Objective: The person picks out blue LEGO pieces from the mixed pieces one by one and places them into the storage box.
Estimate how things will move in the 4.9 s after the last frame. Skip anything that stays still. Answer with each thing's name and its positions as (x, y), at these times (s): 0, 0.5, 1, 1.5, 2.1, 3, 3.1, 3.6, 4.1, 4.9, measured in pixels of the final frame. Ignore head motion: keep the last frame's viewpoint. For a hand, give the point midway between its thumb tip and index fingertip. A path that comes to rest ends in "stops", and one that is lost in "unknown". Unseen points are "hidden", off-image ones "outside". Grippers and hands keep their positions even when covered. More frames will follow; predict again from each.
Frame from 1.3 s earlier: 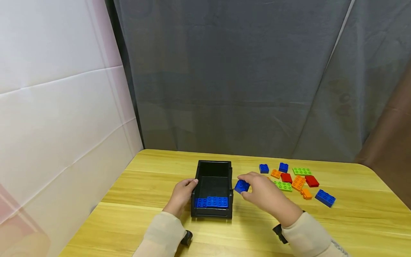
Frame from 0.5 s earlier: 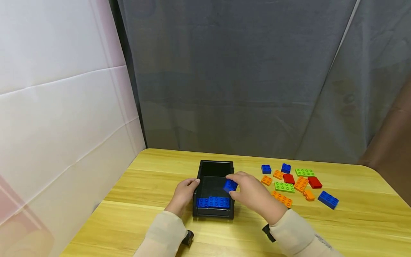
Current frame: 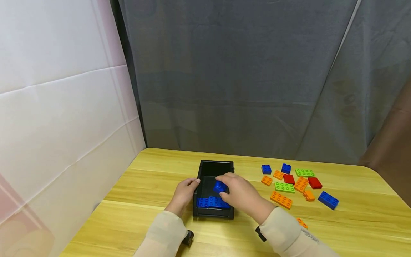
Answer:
small blue LEGO brick: (221, 187) (215, 187) (211, 185) (209, 184) (207, 184) (203, 188) (203, 189) (202, 192) stops
right hand: (209, 186) (203, 186) (200, 183) (199, 181) (198, 182) (194, 187) (194, 188) (194, 192) (194, 194) (193, 195)

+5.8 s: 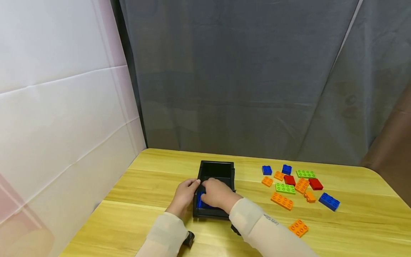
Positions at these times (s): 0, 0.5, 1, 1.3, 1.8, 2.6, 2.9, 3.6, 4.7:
right hand: (193, 190) (195, 187) (198, 184) (201, 183) (210, 182) (232, 179) (243, 178) (264, 178) (288, 183)

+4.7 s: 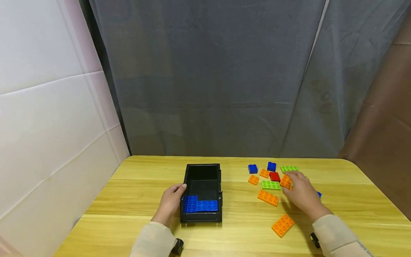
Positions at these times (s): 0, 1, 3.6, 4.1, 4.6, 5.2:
long blue LEGO brick: (319, 195) (319, 195) hidden hidden (311, 190) (306, 187)
right hand: (274, 180) (293, 185) unknown

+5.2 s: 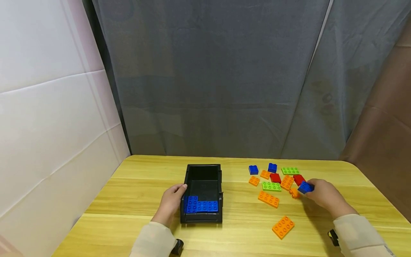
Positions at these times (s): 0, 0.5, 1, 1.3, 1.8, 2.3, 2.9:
long blue LEGO brick: (308, 188) (300, 186) (295, 187) (290, 188) (282, 187) (273, 185) hidden
right hand: (296, 189) (288, 186) (282, 187) (279, 187) (270, 187) (261, 185) unknown

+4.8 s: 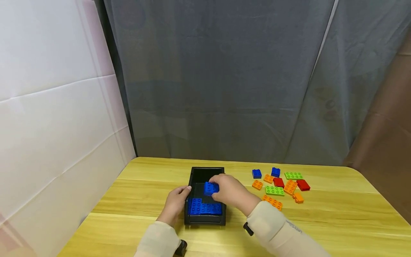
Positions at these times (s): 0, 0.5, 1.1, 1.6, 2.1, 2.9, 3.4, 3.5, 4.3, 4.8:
long blue LEGO brick: (213, 188) (208, 188) (207, 189) (206, 193) (205, 196) (205, 198) (205, 199) (204, 199) (204, 201) (204, 203)
right hand: (202, 188) (198, 188) (199, 189) (199, 193) (199, 196) (199, 197) stops

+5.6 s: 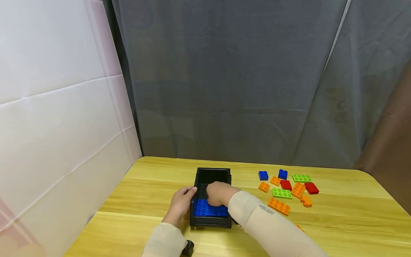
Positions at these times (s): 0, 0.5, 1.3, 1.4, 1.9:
right hand: (200, 198) (197, 190) (212, 170) (215, 167) unknown

